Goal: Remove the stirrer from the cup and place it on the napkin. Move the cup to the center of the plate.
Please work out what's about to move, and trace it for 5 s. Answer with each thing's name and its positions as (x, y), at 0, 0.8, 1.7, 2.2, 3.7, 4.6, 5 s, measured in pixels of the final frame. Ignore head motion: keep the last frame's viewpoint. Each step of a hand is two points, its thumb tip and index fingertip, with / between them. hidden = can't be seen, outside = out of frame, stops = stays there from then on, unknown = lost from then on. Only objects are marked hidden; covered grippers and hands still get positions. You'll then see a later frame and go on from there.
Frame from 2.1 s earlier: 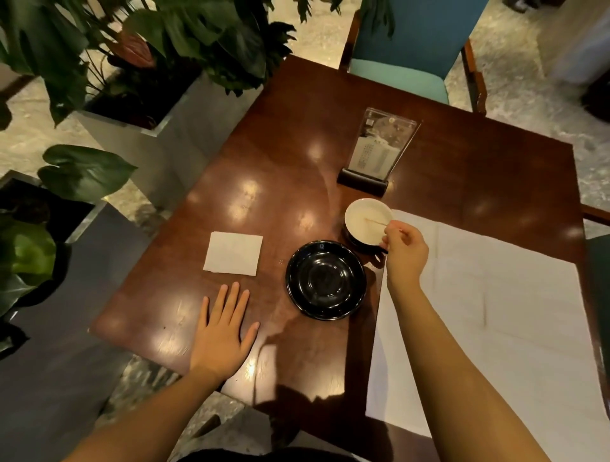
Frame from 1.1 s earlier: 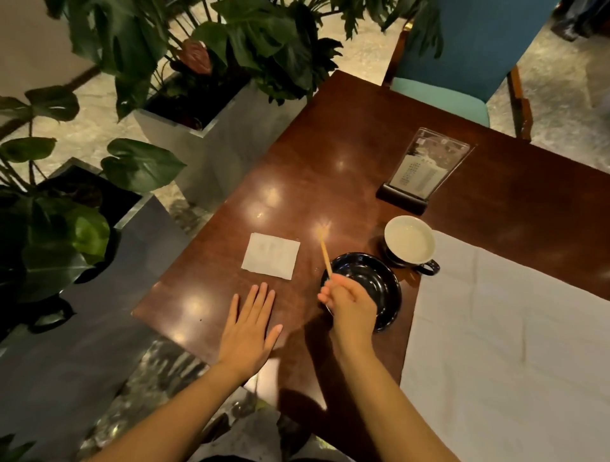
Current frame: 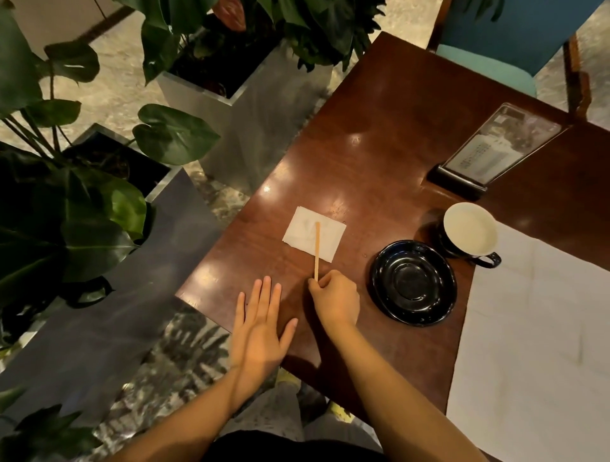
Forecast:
wooden stirrer: (316, 252) (310, 241) (304, 247) stops
black cup with white interior: (468, 232) (468, 232) (468, 232) (468, 232) (478, 250) (427, 275) (428, 276)
left hand: (291, 315)/(274, 286) (292, 313)/(274, 285) (360, 344)/(347, 309) (376, 343)/(350, 306) stops
right hand: (314, 276)/(319, 286) (296, 256)/(296, 277) (380, 332)/(395, 303) (482, 300)/(498, 285) (504, 278)/(491, 273) (456, 296)/(446, 288) (452, 301)/(445, 290)

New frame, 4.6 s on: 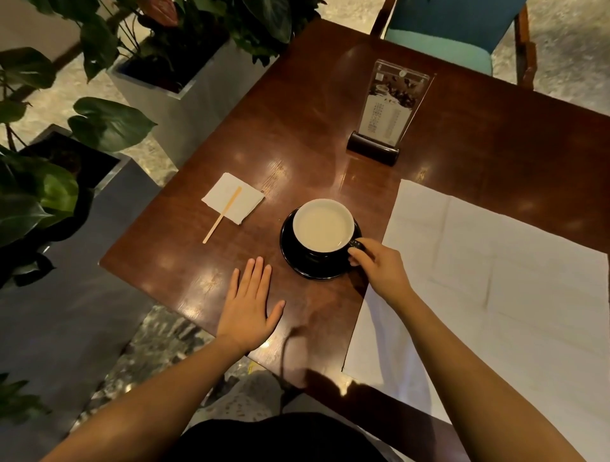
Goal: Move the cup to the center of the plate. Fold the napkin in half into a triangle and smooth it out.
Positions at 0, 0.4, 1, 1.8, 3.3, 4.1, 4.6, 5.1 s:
large white cloth napkin: (488, 308) (488, 308) (488, 308) (488, 308) (488, 308) (466, 297) (508, 287) (499, 285)
left hand: (282, 299)/(266, 266) (282, 299)/(266, 266) (282, 299)/(266, 266) (317, 338)/(302, 304) (464, 245)/(459, 214) (458, 270)/(453, 243) (480, 252)/(477, 221) (385, 327)/(383, 303)
right hand: (353, 248)/(348, 242) (350, 253)/(348, 245) (349, 250)/(349, 240) (408, 338)/(424, 308) (500, 259)/(505, 238) outside (567, 226)/(570, 228) (453, 291)/(451, 289)

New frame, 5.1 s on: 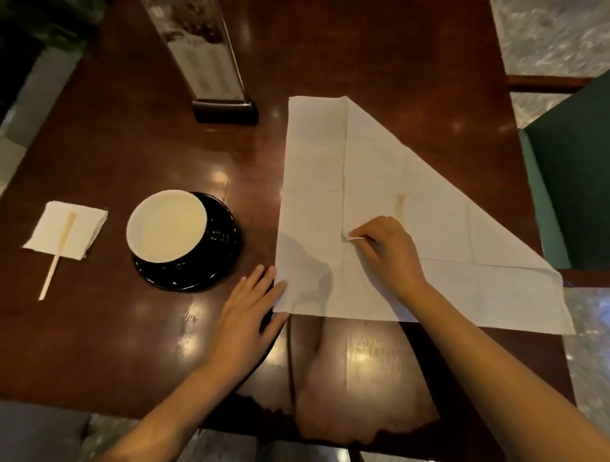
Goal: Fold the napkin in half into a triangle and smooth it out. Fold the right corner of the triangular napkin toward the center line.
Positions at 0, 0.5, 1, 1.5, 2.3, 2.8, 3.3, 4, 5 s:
large white cloth napkin: (396, 214) (371, 241) (365, 252) (369, 247) (395, 229) (388, 230) (392, 236) (394, 245) (379, 233)
left hand: (288, 311)/(285, 283) (285, 308)/(285, 279) (271, 315)/(266, 306) (258, 306)/(266, 293) (394, 199)/(389, 171) (380, 172)/(374, 146) (402, 174)/(400, 147) (426, 205)/(423, 170) (400, 194)/(410, 169)
right hand: (356, 239)/(353, 238) (296, 286)/(297, 277) (280, 308)/(281, 300) (307, 294)/(303, 277) (430, 208)/(430, 189) (431, 204)/(441, 177) (508, 215)/(527, 195) (564, 242)/(577, 262) (383, 287)/(382, 289)

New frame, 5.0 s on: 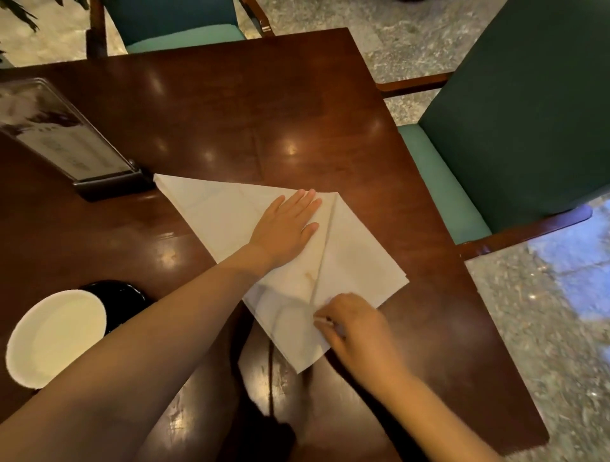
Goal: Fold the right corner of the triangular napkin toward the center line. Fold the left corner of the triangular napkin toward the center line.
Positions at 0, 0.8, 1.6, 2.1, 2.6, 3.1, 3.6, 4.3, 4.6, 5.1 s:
large white cloth napkin: (300, 267) (288, 268) (289, 273) (293, 255) (291, 262) (298, 268) (304, 282) (305, 278) (306, 280) (312, 285)
left hand: (314, 219)/(317, 194) (311, 213)/(317, 192) (325, 220)/(325, 193) (341, 331)/(330, 299) (311, 331)/(293, 298) (313, 337)/(294, 300) (325, 226)/(324, 198) (328, 201)/(327, 207) (330, 205)/(330, 203) (276, 214)/(293, 215)
right hand: (317, 322)/(317, 323) (312, 357)/(312, 357) (304, 364)/(300, 342) (348, 299)/(349, 269) (309, 301)/(311, 264) (333, 217)/(345, 189) (355, 207)/(351, 214) (351, 209)/(347, 214) (351, 209)/(346, 216) (360, 211)/(348, 212)

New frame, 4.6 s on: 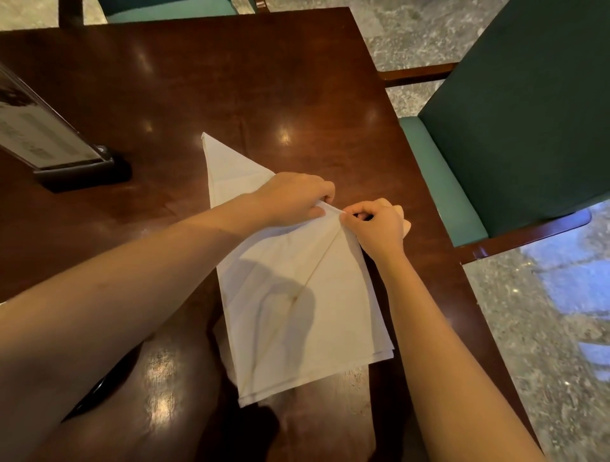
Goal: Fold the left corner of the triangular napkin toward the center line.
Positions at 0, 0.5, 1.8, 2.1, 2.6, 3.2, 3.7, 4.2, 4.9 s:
large white cloth napkin: (295, 286) (302, 293) (301, 292) (298, 291) (299, 289) (307, 289) (283, 290) stops
left hand: (324, 205)/(324, 202) (263, 214)/(283, 215) (274, 344)/(264, 326) (270, 340)/(268, 337) (297, 327)/(273, 292) (298, 331)/(265, 294) (240, 321)/(234, 285) (243, 325)/(231, 291) (244, 328)/(226, 295)
right hand: (347, 209)/(341, 217) (357, 212)/(344, 214) (348, 226)/(351, 207) (327, 289)/(346, 247) (333, 280)/(350, 245) (317, 227)/(310, 198) (320, 232)/(329, 198) (256, 227)/(251, 192) (276, 304)/(269, 267)

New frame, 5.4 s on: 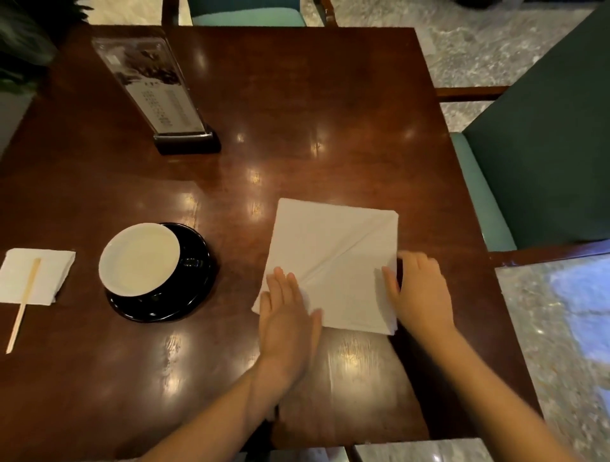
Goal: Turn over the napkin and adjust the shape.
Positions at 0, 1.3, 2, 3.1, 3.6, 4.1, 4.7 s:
large white cloth napkin: (331, 265) (342, 245) (347, 215) (334, 252) (334, 254) (334, 254) (339, 255)
left hand: (316, 302)/(284, 274) (268, 194)/(267, 187) (254, 183)/(256, 179) (328, 311)/(329, 286) (327, 302)/(333, 295) (265, 232)/(265, 231) (285, 229)/(305, 231)
right hand: (385, 265)/(400, 255) (428, 235)/(433, 232) (440, 218)/(440, 224) (332, 304)/(341, 284) (343, 294)/(340, 282) (336, 303)/(335, 293) (346, 316)/(344, 309)

